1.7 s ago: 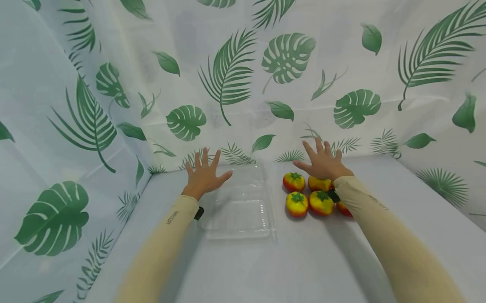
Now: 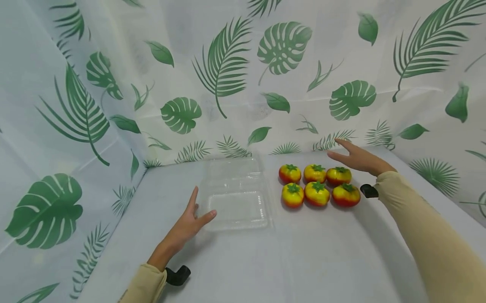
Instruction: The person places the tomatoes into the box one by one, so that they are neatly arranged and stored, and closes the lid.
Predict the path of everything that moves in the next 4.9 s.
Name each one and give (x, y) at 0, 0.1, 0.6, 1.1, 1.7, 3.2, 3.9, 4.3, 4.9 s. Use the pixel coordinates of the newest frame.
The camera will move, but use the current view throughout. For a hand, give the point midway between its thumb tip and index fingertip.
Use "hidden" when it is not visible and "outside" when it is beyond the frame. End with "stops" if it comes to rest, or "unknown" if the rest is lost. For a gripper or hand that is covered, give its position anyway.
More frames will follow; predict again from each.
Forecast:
red and yellow tomato: (339, 176) (339, 176) (339, 176) (339, 176) (337, 175) (305, 158) (258, 167) (234, 175) (215, 190)
right hand: (339, 148) (342, 150) (350, 162) (342, 171) (343, 175) (310, 155) (264, 166) (241, 172) (222, 187)

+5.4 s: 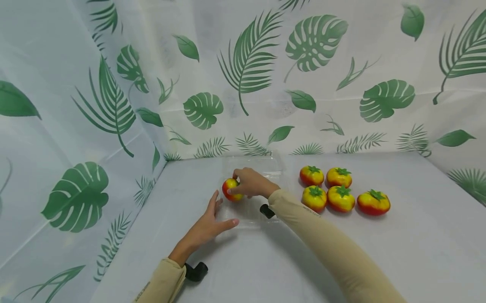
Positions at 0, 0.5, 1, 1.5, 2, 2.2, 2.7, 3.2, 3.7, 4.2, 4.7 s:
right hand: (239, 187) (240, 189) (244, 184) (260, 176) (292, 173) (305, 171) (354, 172) (368, 188) (373, 197) (376, 202) (379, 203)

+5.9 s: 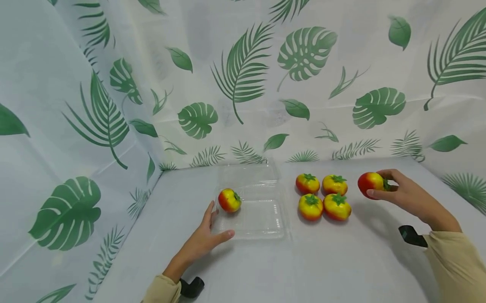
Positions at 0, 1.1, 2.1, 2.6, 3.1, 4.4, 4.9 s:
red and yellow tomato: (372, 185) (282, 173) (233, 207) (229, 215) stops
right hand: (379, 182) (289, 172) (238, 205) (235, 214) (236, 215) (251, 192) (292, 163)

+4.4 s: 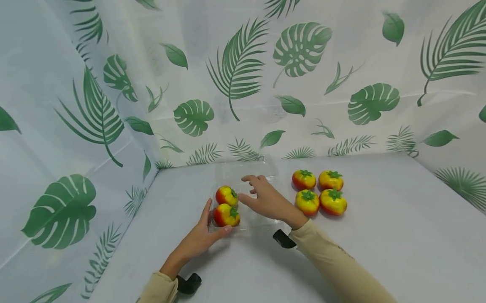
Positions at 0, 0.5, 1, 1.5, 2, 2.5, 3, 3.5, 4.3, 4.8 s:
red and yellow tomato: (331, 181) (331, 181) (331, 181) (331, 181) (333, 179) (335, 180) (338, 180) (340, 171) (315, 160) (293, 164)
right hand: (248, 189) (288, 159) (329, 149) (345, 164) (346, 175) (346, 181) (351, 180) (351, 167) (324, 154) (302, 161)

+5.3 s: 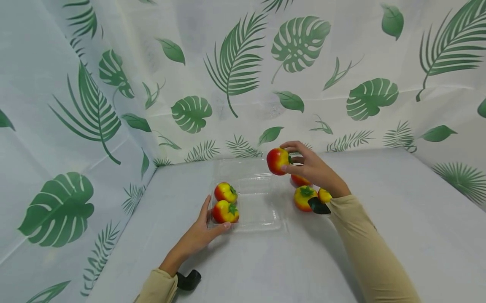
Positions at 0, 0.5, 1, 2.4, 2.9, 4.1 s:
red and yellow tomato: (279, 161) (263, 164) (251, 173) (246, 192) stops
right hand: (289, 158) (272, 162) (257, 170) (252, 192) (253, 192) (260, 173)

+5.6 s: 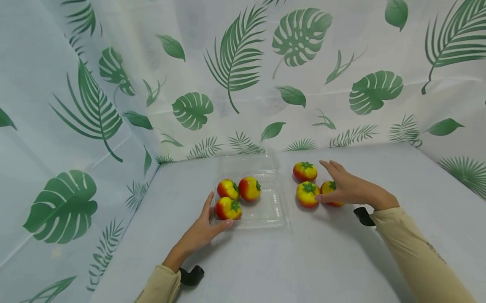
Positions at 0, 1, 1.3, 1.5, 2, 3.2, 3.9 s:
red and yellow tomato: (333, 193) (333, 190) (333, 188) (335, 186) (338, 181) (329, 169) (302, 172)
right hand: (324, 180) (333, 190) (334, 189) (337, 188) (341, 183) (331, 169) (306, 174)

